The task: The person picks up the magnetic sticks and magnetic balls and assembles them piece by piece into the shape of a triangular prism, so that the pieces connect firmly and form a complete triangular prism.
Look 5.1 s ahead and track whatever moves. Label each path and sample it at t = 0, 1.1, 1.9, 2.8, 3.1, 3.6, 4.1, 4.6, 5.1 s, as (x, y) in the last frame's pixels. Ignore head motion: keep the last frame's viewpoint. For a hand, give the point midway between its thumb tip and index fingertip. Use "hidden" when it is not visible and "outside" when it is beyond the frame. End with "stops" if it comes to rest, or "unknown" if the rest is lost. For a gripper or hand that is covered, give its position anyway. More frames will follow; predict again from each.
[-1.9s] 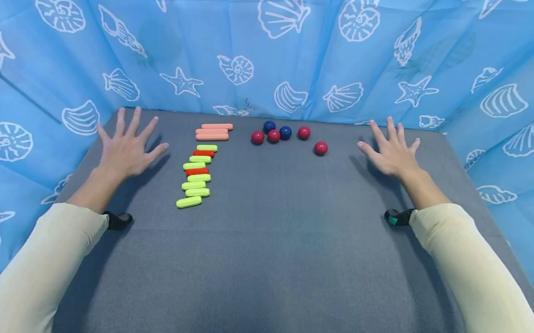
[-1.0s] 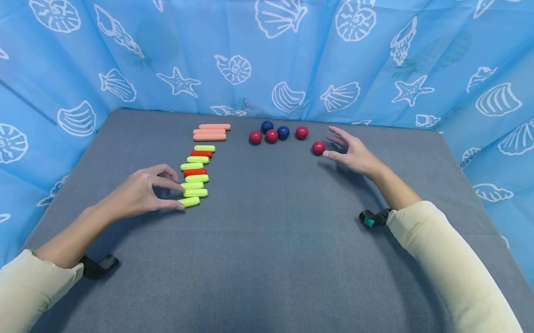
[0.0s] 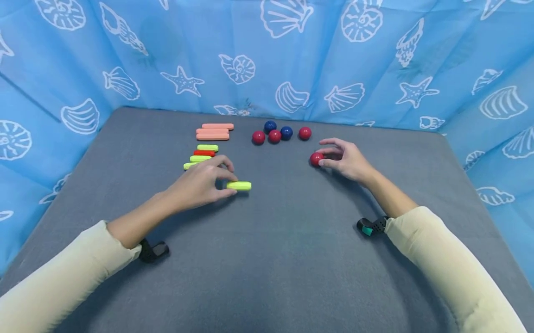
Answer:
neon yellow magnetic stick: (239, 186) (281, 183) (281, 183) (281, 183) (281, 183) (281, 183) (281, 183) (282, 179) (286, 174)
red magnetic ball: (317, 159) (298, 184) stops
red magnetic ball: (259, 137) (259, 137) (259, 137) (259, 137) (259, 137) (259, 158) (263, 182) (265, 173) (272, 165)
left hand: (240, 189) (284, 184) (244, 178) (261, 139) (264, 137) (264, 159) (268, 181) (271, 174) (257, 164)
right hand: (325, 154) (307, 180) stops

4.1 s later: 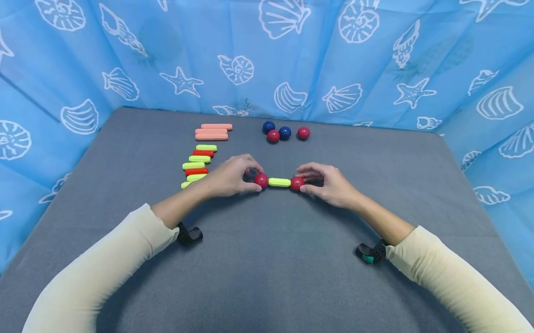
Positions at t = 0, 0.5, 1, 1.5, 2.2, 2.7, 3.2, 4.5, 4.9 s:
neon yellow magnetic stick: (279, 182) (281, 178) (284, 174) (291, 171) stops
red magnetic ball: (261, 181) (263, 173) (270, 165) (283, 158) stops
neon yellow magnetic stick: (198, 192) (198, 192) (198, 192) (198, 192) (210, 192) (258, 183) (276, 182) stops
left hand: (267, 181) (269, 174) (255, 164) (208, 195) (214, 194) (262, 185) (281, 184) (216, 181) (199, 186)

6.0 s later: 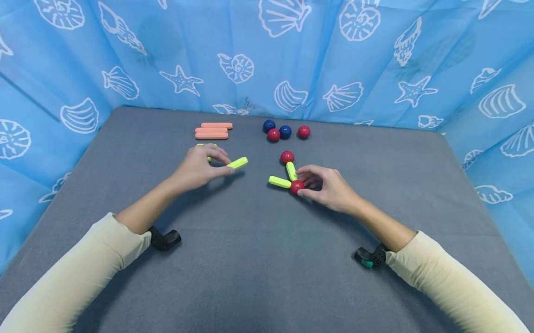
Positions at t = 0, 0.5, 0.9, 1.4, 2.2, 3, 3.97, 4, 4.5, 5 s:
neon yellow magnetic stick: (237, 164) (272, 160) (276, 162) stops
red magnetic ball: (274, 135) (274, 135) (274, 135) (274, 135) (273, 135) (270, 141) (262, 174) stops
left hand: (237, 168) (271, 165) (277, 166) (278, 166) (278, 134) (276, 142) (268, 175) (268, 175) (278, 163) (280, 169)

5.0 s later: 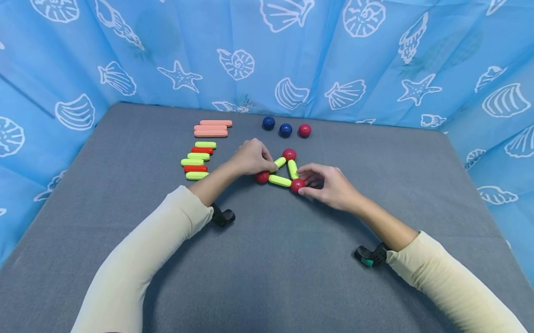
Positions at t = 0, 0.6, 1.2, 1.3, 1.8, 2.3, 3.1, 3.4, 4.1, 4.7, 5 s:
red magnetic ball: (298, 186) (297, 186) (300, 181) (302, 179) (304, 173) stops
neon yellow magnetic stick: (197, 175) (197, 175) (197, 175) (197, 175) (197, 175) (214, 169) (241, 160) (268, 144) (282, 142) stops
left hand: (280, 168) (276, 169) (270, 178) (272, 179) (275, 180) (219, 177) (249, 164) (273, 147) (287, 141) (285, 141) (256, 149)
right hand: (304, 183) (304, 183) (308, 177) (310, 175) stops

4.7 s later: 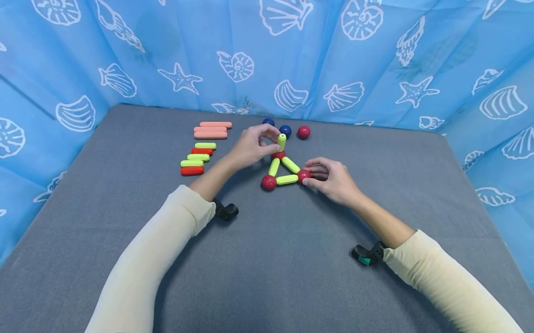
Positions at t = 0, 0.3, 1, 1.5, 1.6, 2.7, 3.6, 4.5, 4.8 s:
red magnetic stick: (192, 171) (192, 171) (192, 171) (220, 172) (228, 170) (270, 172) stops
blue magnetic ball: (268, 122) (268, 122) (268, 122) (268, 122) (268, 122) (268, 122) (268, 122) (269, 127) (279, 123)
left hand: (285, 142) (255, 150) (197, 171) (232, 171) (239, 169) (277, 172) (271, 127) (276, 120) (282, 116)

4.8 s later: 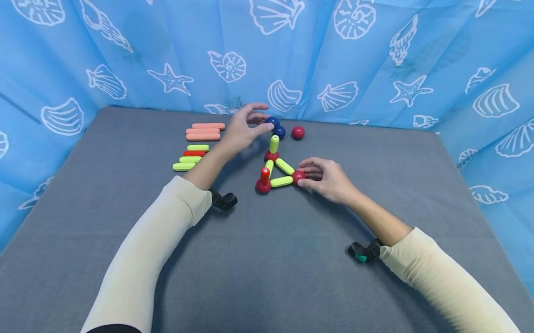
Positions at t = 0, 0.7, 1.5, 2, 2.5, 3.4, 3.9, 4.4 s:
blue magnetic ball: (279, 132) hidden hidden hidden hidden (265, 115) (265, 158) (265, 165)
left hand: (276, 116) (282, 122) (284, 125) (275, 111) (283, 123) (266, 105) (267, 146) (269, 156)

